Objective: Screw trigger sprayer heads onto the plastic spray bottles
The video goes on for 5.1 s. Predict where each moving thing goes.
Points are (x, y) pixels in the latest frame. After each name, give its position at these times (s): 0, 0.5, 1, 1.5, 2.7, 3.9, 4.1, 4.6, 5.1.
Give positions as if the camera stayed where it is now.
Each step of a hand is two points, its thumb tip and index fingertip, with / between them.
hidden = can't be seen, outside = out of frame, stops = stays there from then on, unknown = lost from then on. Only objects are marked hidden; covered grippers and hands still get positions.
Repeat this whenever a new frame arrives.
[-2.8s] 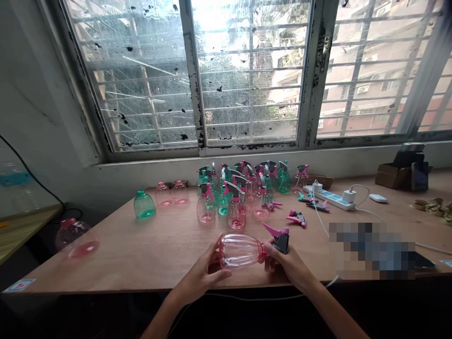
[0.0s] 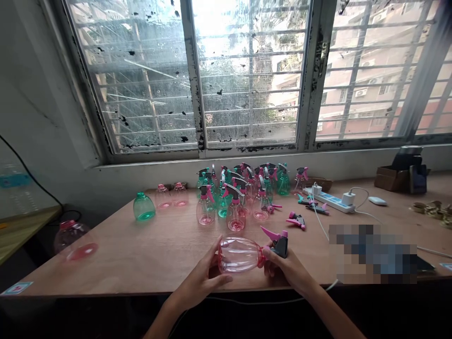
right hand: (264, 248)/(265, 256) (264, 248)/(265, 255) (264, 248)/(265, 255) (263, 249)/(265, 256) (263, 252)/(263, 260) (265, 249)/(264, 258) (263, 253)/(261, 261) (262, 253)/(260, 257) (259, 260)/(259, 262)

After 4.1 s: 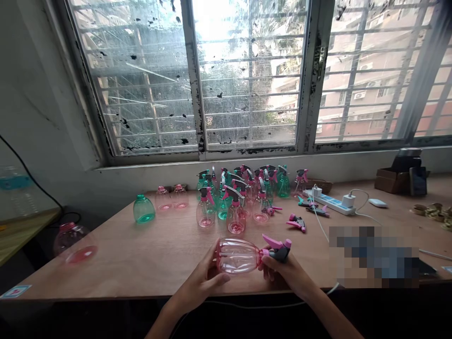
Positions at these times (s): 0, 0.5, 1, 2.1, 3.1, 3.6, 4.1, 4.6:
pink translucent spray bottle: (239, 256) (238, 257) (235, 259) (236, 260) (235, 260) (231, 259) (217, 254) (214, 246)
pink and black trigger sprayer head: (280, 250) (279, 252) (276, 254) (275, 251) (274, 249) (262, 234) (223, 214) (209, 215)
left hand: (228, 274)/(221, 235) (230, 278)/(220, 236) (227, 274)/(222, 238) (230, 282)/(223, 236) (231, 285)/(225, 243) (232, 281)/(223, 250) (224, 274)/(213, 243) (218, 264)/(201, 230)
right hand: (263, 256)/(262, 264) (263, 255)/(261, 260) (260, 263)/(259, 265) (259, 256)/(258, 263) (260, 253)/(259, 269) (264, 244)/(262, 237) (268, 239)/(263, 239) (262, 244)/(260, 244)

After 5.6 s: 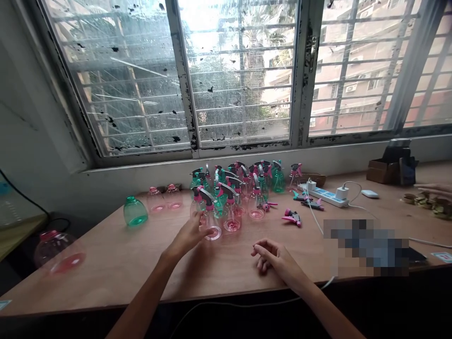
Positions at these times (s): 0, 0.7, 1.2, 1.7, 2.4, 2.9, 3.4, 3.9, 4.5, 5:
pink translucent spray bottle: (57, 254) (109, 253) (136, 253) (217, 253) (222, 252) (226, 250) (227, 250) (232, 254) (231, 257) (233, 258)
pink and black trigger sprayer head: (312, 202) (312, 202) (312, 202) (312, 202) (309, 204) (348, 199) (323, 235) (253, 255) (260, 263) (261, 263)
right hand: (256, 246)/(254, 251) (260, 241)/(253, 253) (259, 242)/(256, 244) (289, 235)/(288, 225) (314, 192)/(314, 198) (339, 200)/(349, 199) (328, 222)/(328, 218) (267, 251)/(264, 252) (256, 260)/(258, 250) (257, 255)/(259, 253)

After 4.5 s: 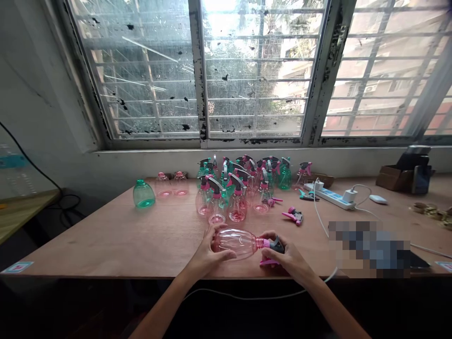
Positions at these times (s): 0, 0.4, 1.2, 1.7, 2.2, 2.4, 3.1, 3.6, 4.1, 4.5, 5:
pink and black trigger sprayer head: (273, 249) (274, 249) (275, 249) (279, 248) (282, 245) (280, 247) stops
left hand: (237, 254)/(227, 226) (226, 235)/(228, 226) (238, 266)/(229, 218) (236, 259)/(231, 221) (234, 259)/(228, 220) (235, 258)/(233, 225) (235, 261)/(226, 219) (237, 263)/(228, 219) unknown

